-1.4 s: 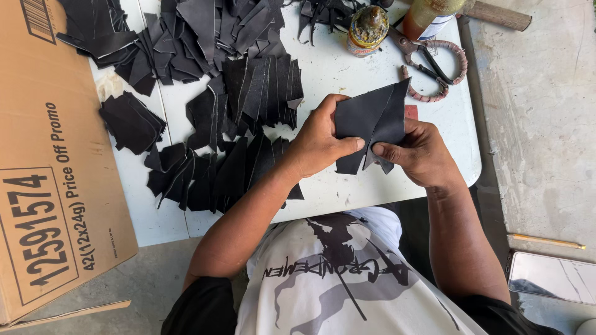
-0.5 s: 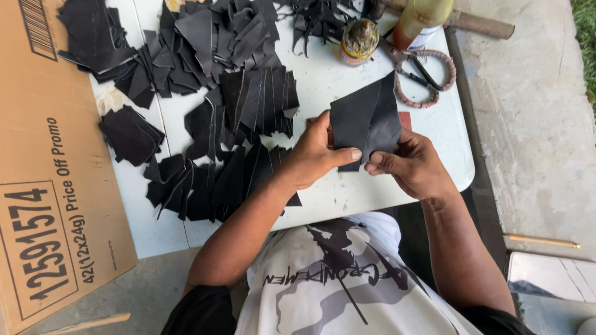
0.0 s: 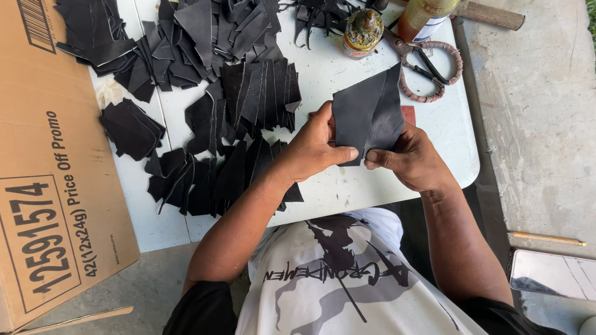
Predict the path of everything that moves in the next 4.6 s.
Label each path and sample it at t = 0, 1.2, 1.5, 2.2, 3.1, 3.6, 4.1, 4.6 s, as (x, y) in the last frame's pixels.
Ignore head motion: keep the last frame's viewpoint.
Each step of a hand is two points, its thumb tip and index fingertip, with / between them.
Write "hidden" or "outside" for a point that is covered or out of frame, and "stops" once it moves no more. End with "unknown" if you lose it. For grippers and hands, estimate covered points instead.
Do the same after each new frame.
wide black joined leather panel: (368, 115) (372, 117) (378, 127) (367, 134) (357, 129) (356, 130) (355, 134) (356, 136)
left hand: (356, 153)/(357, 110) (368, 129)/(364, 107) (372, 134)/(370, 104) (354, 125)/(358, 109) (346, 110)/(343, 97) (337, 148)/(336, 115) (329, 146)/(336, 113) (324, 145)/(350, 132)
right hand: (373, 154)/(370, 139) (385, 136)/(380, 127) (393, 137)/(383, 129) (380, 146)/(389, 135) (379, 155)/(382, 134) (373, 146)/(374, 117) (368, 155)/(376, 124) (388, 151)/(380, 131)

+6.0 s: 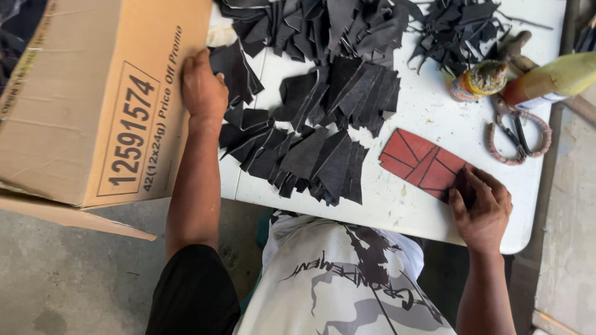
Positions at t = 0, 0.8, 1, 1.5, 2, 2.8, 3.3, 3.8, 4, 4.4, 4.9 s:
wide black joined leather panel: (226, 74) (231, 87) stops
triangular black leather piece: hidden hidden (399, 189) (410, 178) (432, 174) (434, 169) (435, 165) stops
four-sided black leather strip: hidden hidden (412, 181) (468, 205) (449, 196) (449, 191) (453, 185) (449, 183) stops
left hand: (222, 73)/(207, 49) (337, 179)/(342, 166) (338, 178)/(342, 165) (410, 171)/(409, 163) (440, 157)/(446, 148) (426, 182)/(439, 164) (420, 181)/(438, 163) stops
right hand: (453, 191)/(469, 175) (360, 205)/(356, 197) (435, 191)/(434, 189) (495, 204)/(501, 199) (474, 204)/(480, 205) (457, 204)/(463, 206) (448, 219)/(465, 203) (441, 214)/(458, 204) (442, 216)/(463, 201) (442, 212)/(460, 198) (436, 210)/(450, 190)

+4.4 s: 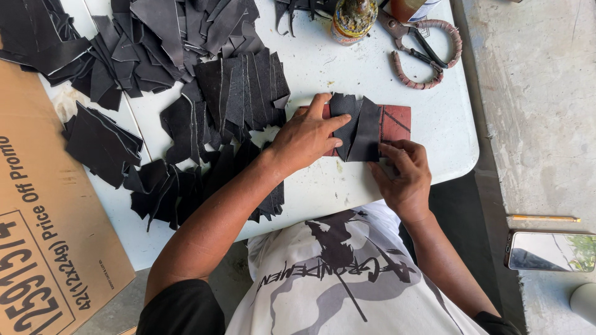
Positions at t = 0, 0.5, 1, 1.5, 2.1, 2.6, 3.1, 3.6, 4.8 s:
triangular black leather piece: (344, 122) (343, 122) (342, 123) (341, 123) (341, 122) (338, 122) (336, 118) (340, 115) (353, 133)
four-sided black leather strip: (366, 132) (366, 132) (366, 129) (365, 129) (363, 127) (362, 129) (361, 125) (363, 124) (379, 141)
left hand: (338, 144)/(347, 117) (337, 144)/(345, 119) (336, 145)/(345, 119) (336, 146)/(344, 119) (336, 146)/(343, 119) (327, 144)/(356, 134) (344, 156)/(353, 133) (339, 140)/(338, 105) (358, 144)/(362, 121)
right hand: (371, 167)/(380, 146) (363, 167)/(369, 141) (363, 163)/(371, 139) (363, 162)/(371, 136) (362, 163)/(374, 131) (374, 175)/(374, 158) (388, 173)/(377, 154) (368, 134)/(395, 102) (388, 143)/(381, 128)

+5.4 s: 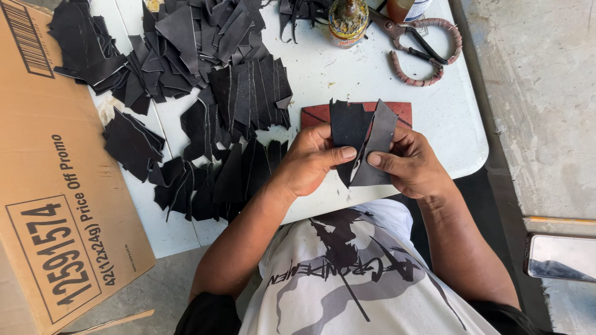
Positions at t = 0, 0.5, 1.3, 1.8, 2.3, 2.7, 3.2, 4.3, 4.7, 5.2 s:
triangular black leather piece: (346, 136) (345, 135) (341, 145) (338, 151) (339, 154) (337, 155) (337, 153) (338, 155) (336, 132) (341, 131)
four-sided black leather strip: (376, 145) (374, 144) (370, 153) (367, 155) (368, 157) (364, 159) (363, 157) (364, 158) (364, 134) (373, 132)
left hand: (352, 152)/(358, 138) (354, 151)/(351, 137) (349, 147)/(351, 131) (349, 140)/(352, 127) (350, 139)/(349, 128) (350, 135)/(346, 124) (350, 133)/(347, 125) (347, 147)/(337, 122) (336, 139)/(333, 118) (349, 154)/(355, 128)
right hand: (372, 158)/(364, 137) (365, 156)/(363, 136) (370, 150)/(366, 129) (368, 154)/(369, 143) (373, 135)/(375, 130) (372, 138)/(374, 129) (366, 138)/(371, 131) (362, 149)/(364, 138) (361, 152)/(361, 146) (373, 150)/(366, 143)

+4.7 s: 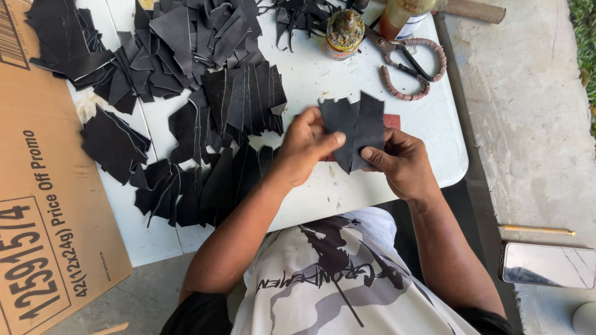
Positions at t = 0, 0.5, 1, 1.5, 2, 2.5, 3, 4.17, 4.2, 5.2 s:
triangular black leather piece: (341, 129) (347, 128) (347, 119) (351, 121) (353, 114) (346, 110) (350, 117) (350, 113) (347, 111) (339, 127)
four-sided black leather strip: (369, 132) (379, 130) (378, 124) (382, 121) (385, 116) (379, 113) (381, 115) (381, 115) (380, 111) (359, 131)
left hand: (341, 136)/(339, 116) (354, 152)/(360, 126) (354, 142)/(348, 113) (358, 141)/(352, 119) (355, 149)/(359, 119) (355, 149)/(355, 117) (360, 146)/(354, 123) (358, 136)/(353, 113) (357, 134)/(353, 114) (342, 119)/(341, 99)
right hand: (365, 150)/(365, 145) (378, 148)/(371, 141) (370, 147)/(372, 137) (369, 147)/(371, 134) (375, 154)/(369, 137) (369, 150)/(368, 134) (364, 149)/(366, 138) (367, 138)/(366, 140) (365, 138)/(364, 139) (377, 155)/(393, 122)

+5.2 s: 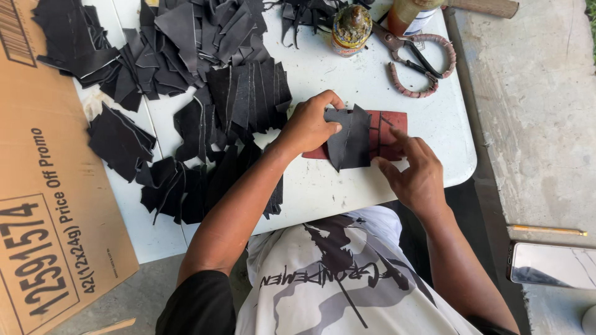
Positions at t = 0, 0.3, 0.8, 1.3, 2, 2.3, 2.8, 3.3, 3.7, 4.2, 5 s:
triangular black leather piece: (337, 135) (338, 132) (339, 127) (337, 125) (333, 127) (331, 128) (330, 132) (331, 128) (332, 127) (335, 141) (90, 142)
four-sided black leather strip: (357, 139) (359, 137) (359, 133) (357, 130) (354, 132) (352, 135) (351, 139) (352, 136) (351, 136) (355, 144) (108, 138)
left hand: (340, 127)/(339, 107) (340, 123)/(340, 107) (336, 126)/(328, 95) (332, 136)/(329, 112) (334, 153)/(340, 117) (335, 154)/(336, 109) (338, 155)/(339, 113) (337, 157)/(339, 110) (335, 151)/(338, 110) (333, 167)/(328, 118) (109, 147)/(55, 127)
right hand: (375, 163)/(391, 130) (370, 166)/(377, 147) (366, 161)/(375, 136) (366, 157)/(371, 133) (378, 154)/(375, 127) (339, 153)/(345, 124) (337, 149)/(346, 119) (332, 159)/(343, 131) (336, 145)/(350, 114) (363, 160)/(377, 126) (347, 150)/(360, 123)

